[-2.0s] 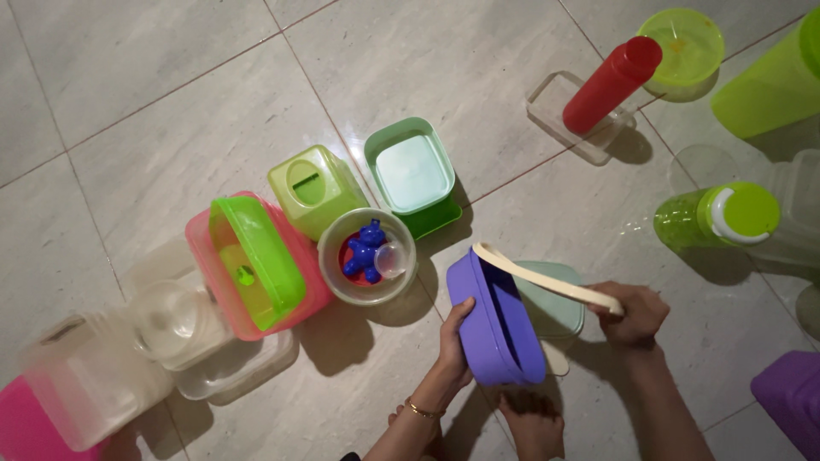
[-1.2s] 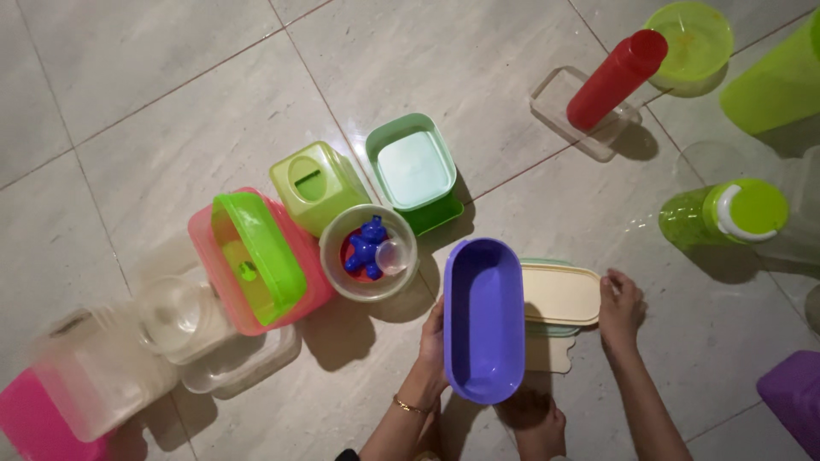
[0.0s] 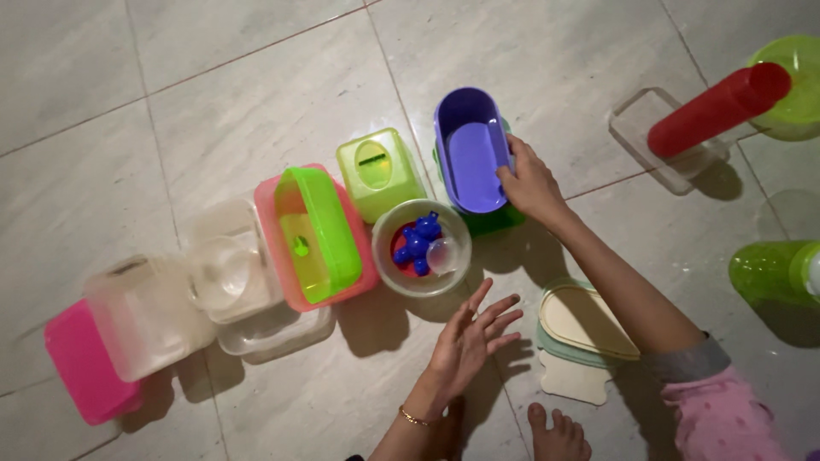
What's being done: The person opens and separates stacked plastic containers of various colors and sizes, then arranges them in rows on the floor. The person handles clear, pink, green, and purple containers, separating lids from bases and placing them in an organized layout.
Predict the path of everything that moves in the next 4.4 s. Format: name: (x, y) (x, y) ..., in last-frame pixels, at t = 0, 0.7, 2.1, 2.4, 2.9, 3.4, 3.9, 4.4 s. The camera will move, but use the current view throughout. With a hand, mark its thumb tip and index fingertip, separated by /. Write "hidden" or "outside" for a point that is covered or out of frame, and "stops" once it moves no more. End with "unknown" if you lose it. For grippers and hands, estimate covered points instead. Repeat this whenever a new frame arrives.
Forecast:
red bottle: (716, 110) (716, 110) (605, 210) (694, 205) (694, 211) stops
clear rectangular container: (666, 140) (666, 140) (666, 140) (666, 140) (666, 140) (595, 245) (427, 344) (144, 316)
left hand: (466, 304)/(491, 281) (512, 311)/(538, 294) (502, 316)/(530, 303) (502, 314)/(528, 302) (498, 312)/(525, 299) (500, 323)/(516, 304) (384, 384)/(389, 351) outside
right hand: (501, 169)/(508, 134) (641, 203)/(670, 164) (589, 226)/(663, 183) (675, 209)/(772, 196) (634, 259)/(688, 254) (618, 259)/(629, 235) (464, 365)/(462, 314) (197, 319)/(187, 274)

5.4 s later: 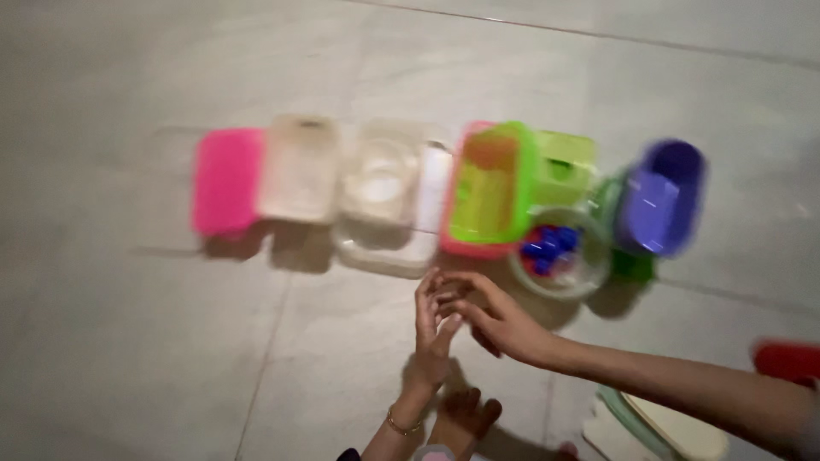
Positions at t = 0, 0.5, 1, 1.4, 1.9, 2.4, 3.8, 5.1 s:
cream oval lid: (679, 425) (676, 389) (666, 379) (665, 397) (650, 422) (653, 392) (133, 266) (107, 211)
mint green lid: (637, 425) (637, 425) (637, 425) (635, 404) (623, 405) (630, 382) (125, 281) (94, 198)
flat cream scalloped lid: (612, 435) (612, 435) (612, 435) (613, 440) (653, 448) (629, 433) (191, 272) (110, 247)
left hand: (459, 316)/(437, 270) (621, 372)/(597, 334) (605, 402)/(573, 370) (604, 406)/(582, 377) (612, 422)/(594, 390) (607, 401)/(593, 366) (172, 270)/(188, 272) (307, 189)/(275, 152)
right hand: (460, 305)/(450, 276) (705, 405)/(709, 383) (658, 393)/(670, 333) (653, 391)/(691, 372) (639, 417)/(697, 448) (653, 402)/(693, 408) (401, 349)/(404, 320) (498, 307)/(502, 283)

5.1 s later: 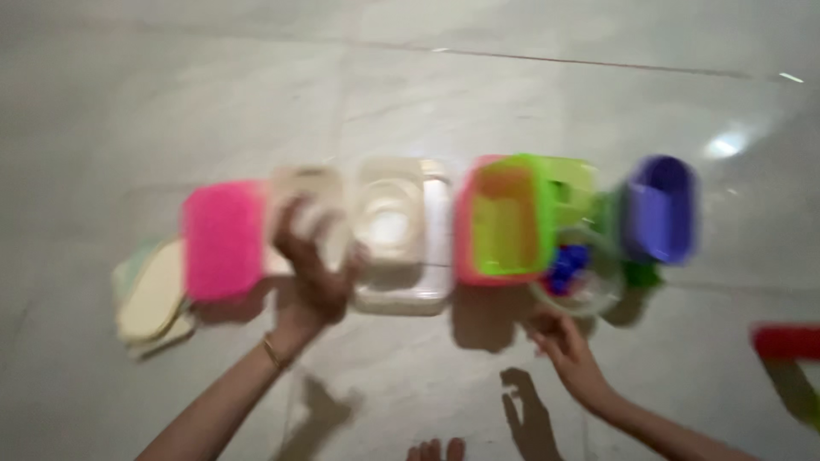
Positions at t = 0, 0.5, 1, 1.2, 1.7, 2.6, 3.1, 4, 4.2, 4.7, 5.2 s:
red bottle: (787, 342) (787, 342) (781, 309) (728, 252) (710, 209) stops
textured green bottle: outside outside outside outside outside (766, 377) (687, 407) (731, 297) (719, 280) (710, 260) (710, 260)
green cap with white handle: outside outside outside outside outside (805, 379) (796, 420) (683, 416) (683, 416) (683, 416) (695, 419)
left hand: (359, 242)/(328, 208) outside (758, 327)/(779, 280) (735, 292)/(757, 249) (732, 263)/(729, 209) (759, 408)/(780, 346) (720, 374)/(699, 388) (756, 328)/(741, 260) (744, 310)/(726, 247) (734, 352)/(684, 297) (704, 444)/(753, 399)
right hand: (541, 337)/(539, 312) (792, 385)/outside outside (767, 259)/(792, 256) (798, 260)/outside (768, 378)/(808, 356) (768, 440)/(804, 415) (690, 327)/(735, 310) (694, 311)/(720, 292) (777, 309)/outside (788, 394)/(789, 386)

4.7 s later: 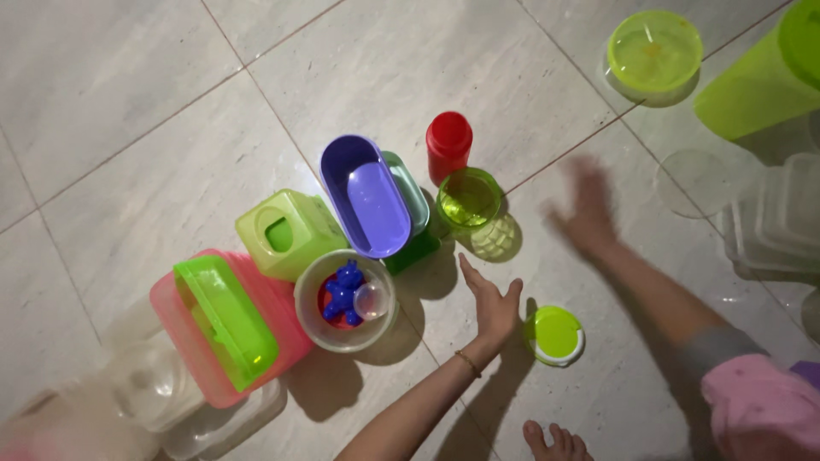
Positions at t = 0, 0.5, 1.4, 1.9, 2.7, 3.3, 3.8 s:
green cap with white handle: (555, 336) (556, 336) (493, 305) (493, 302) (491, 298) (492, 300) (473, 316)
clear round lid: (692, 183) (611, 228) (494, 301) stops
round container with lime lid: (653, 54) (653, 54) (653, 54) (653, 54) (653, 54) (606, 133) (523, 338)
left hand: (521, 283)/(462, 254) (552, 375)/(564, 309) (499, 338)/(495, 281) (498, 328)/(497, 271) (499, 324)/(496, 272) (501, 333)/(498, 273) (482, 342)/(489, 306)
right hand: (544, 208)/(571, 159) (606, 268)/(605, 257) (575, 228)/(573, 223) (645, 95)/(634, 107) (640, 88)/(629, 105) (615, 169)/(646, 157) (552, 343)/(535, 298)

